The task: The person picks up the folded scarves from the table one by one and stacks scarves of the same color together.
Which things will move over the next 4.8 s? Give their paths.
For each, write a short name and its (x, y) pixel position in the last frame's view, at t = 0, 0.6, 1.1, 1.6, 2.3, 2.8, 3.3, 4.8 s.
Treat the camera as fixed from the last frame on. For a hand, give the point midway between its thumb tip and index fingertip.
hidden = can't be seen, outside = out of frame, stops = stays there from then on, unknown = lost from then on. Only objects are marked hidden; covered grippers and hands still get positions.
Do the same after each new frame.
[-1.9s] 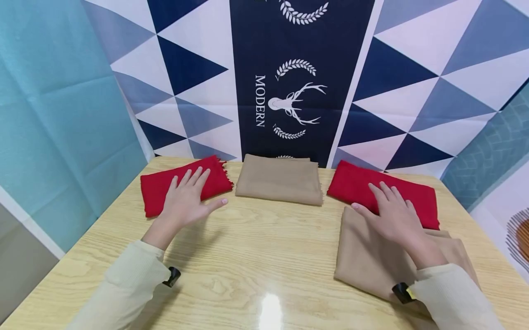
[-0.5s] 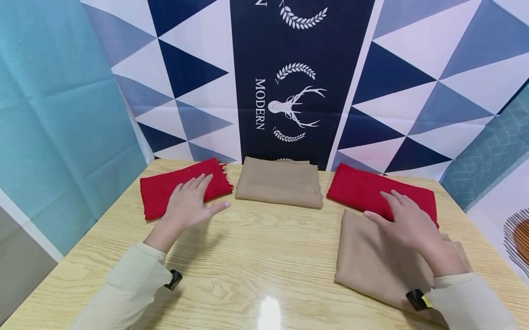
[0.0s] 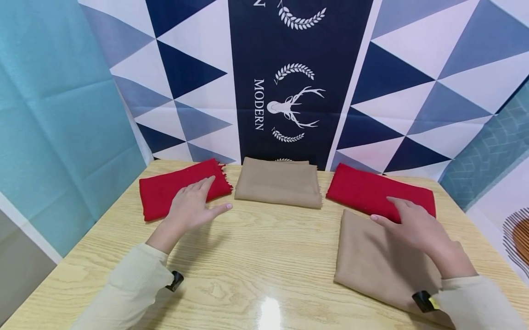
left hand: (230, 191) (235, 197) (239, 202) (243, 203) (248, 204) (254, 207) (262, 209) (291, 220)
right hand: (388, 208) (394, 214) (395, 223) (399, 224) (402, 221) (411, 224) (424, 227) (435, 240)

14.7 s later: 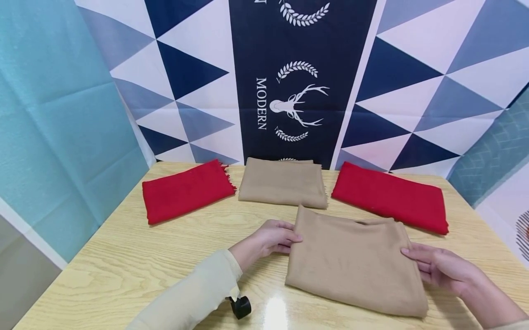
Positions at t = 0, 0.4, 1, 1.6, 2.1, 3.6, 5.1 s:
folded beige scarf: (354, 260) (348, 256) (332, 248) (315, 242) (302, 237) (268, 237) (242, 246)
left hand: (311, 235) (304, 233) (288, 226) (272, 221) (261, 218) (229, 218) (206, 229)

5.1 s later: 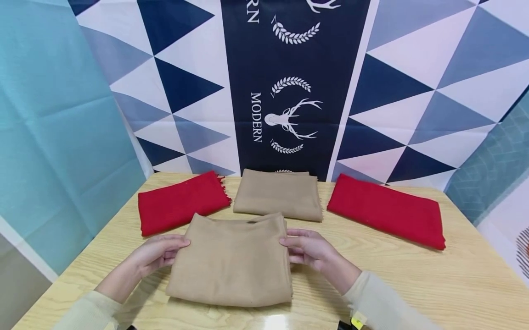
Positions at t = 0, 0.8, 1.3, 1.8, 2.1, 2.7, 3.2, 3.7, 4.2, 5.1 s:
folded beige scarf: (234, 258) (225, 260) (222, 258) (217, 260) stops
left hand: (198, 241) (194, 241) (190, 240) (183, 241) (183, 242) (183, 243) (185, 247) (181, 248) (178, 252) (185, 243)
right hand: (288, 236) (283, 239) (280, 241) (275, 242) (275, 243) (274, 245) (275, 246) (277, 246) (277, 248) (286, 248)

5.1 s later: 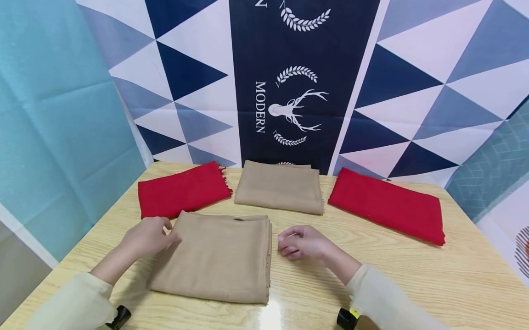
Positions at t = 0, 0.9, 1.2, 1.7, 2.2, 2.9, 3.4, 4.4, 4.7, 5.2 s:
left hand: (185, 235) (208, 216) (215, 217) (222, 202) (229, 192) (238, 177) (243, 174) (250, 189) (251, 192) (250, 195)
right hand: (287, 242) (301, 227) (304, 223) (309, 220) (314, 211) (315, 196) (320, 186) (322, 188) (323, 190) (324, 195)

